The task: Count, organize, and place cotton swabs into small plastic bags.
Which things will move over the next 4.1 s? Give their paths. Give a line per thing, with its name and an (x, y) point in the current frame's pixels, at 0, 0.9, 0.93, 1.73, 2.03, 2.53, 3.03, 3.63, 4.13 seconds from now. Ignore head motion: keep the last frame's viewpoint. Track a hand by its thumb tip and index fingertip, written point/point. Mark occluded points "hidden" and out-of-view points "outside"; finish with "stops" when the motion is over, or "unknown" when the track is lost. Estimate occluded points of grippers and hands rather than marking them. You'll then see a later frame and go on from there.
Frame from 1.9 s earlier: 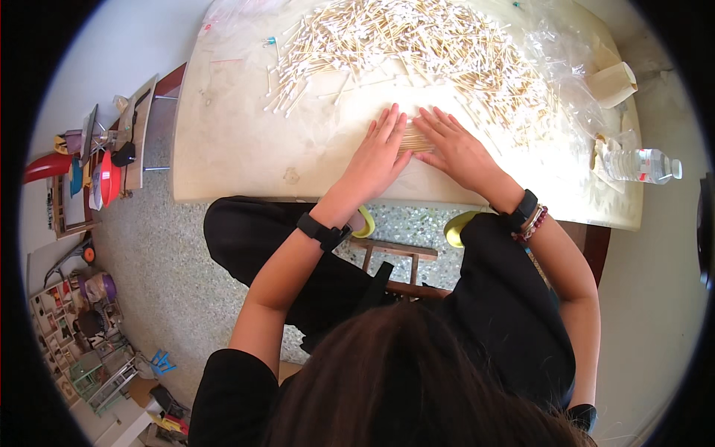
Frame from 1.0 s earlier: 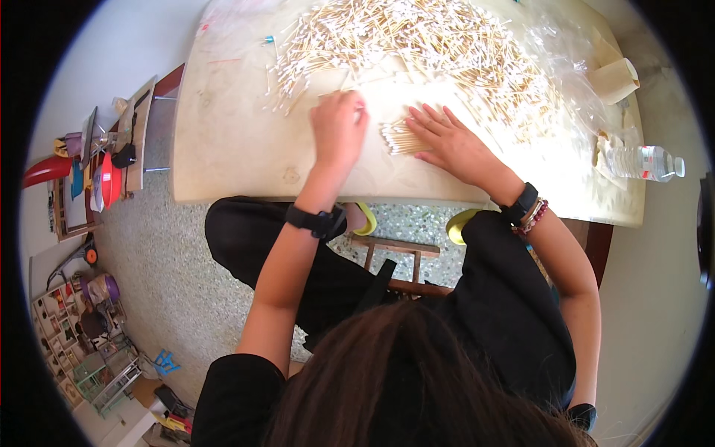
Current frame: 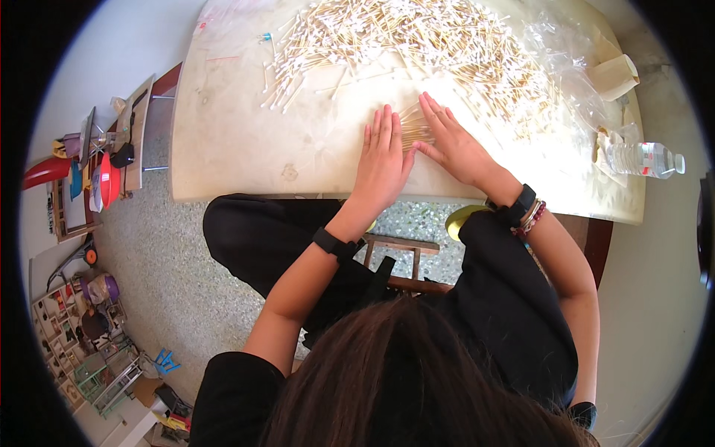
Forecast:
left hand: (413, 148)/(394, 114) (424, 134)/(395, 96) (424, 134)/(396, 96) (409, 134)/(396, 104) (378, 124)/(368, 102) (390, 102)/(392, 81) (404, 147)/(395, 109) (415, 140)/(397, 104) (383, 101)/(375, 80)
right hand: (416, 144)/(425, 96) (419, 144)/(417, 96) (419, 144)/(417, 96) (422, 115)/(415, 90) (431, 108)/(425, 90) (437, 101)/(429, 88) (419, 152)/(420, 116) (418, 151)/(422, 111) (444, 109)/(443, 85)

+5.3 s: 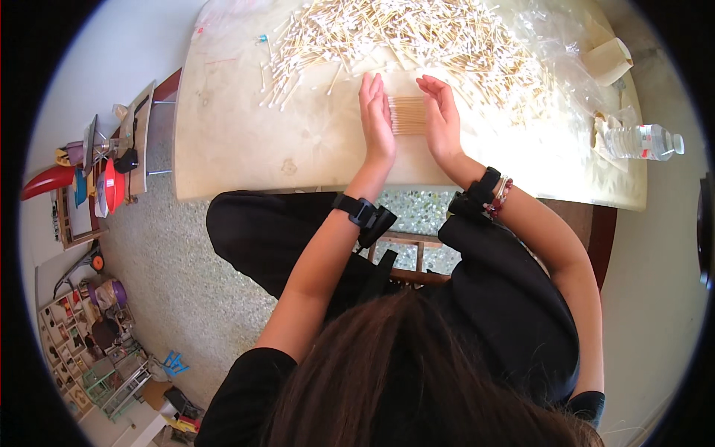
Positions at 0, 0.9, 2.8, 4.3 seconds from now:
small bunch of cotton swabs: (409, 115) (410, 117) (410, 119) (415, 129)
left hand: (373, 91)/(368, 72) (410, 131)/(396, 100) (427, 158)/(411, 125) (419, 147)/(407, 111)
right hand: (427, 96)/(425, 80) (415, 148)/(420, 102) unknown

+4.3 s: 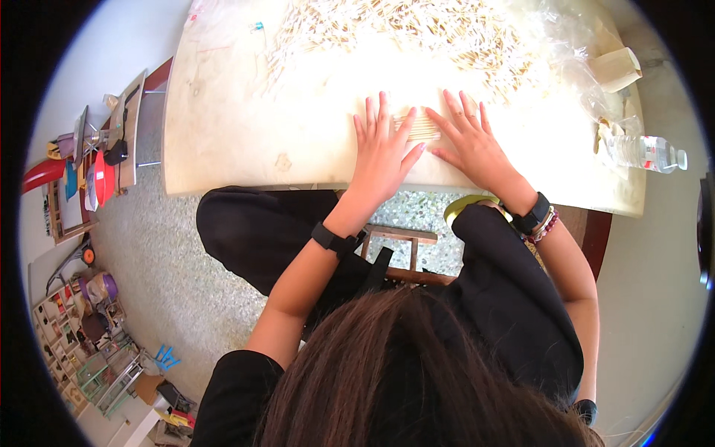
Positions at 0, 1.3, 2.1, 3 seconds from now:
small clear plastic bag: hidden hidden (500, 142) (462, 142)
left hand: (421, 145)/(410, 107) (405, 144)/(370, 103) (435, 152)/(436, 104) (419, 177)/(407, 113)
right hand: (435, 149)/(433, 106) (566, 157)/(578, 145) (549, 128)/(528, 144) (508, 130)/(494, 138)

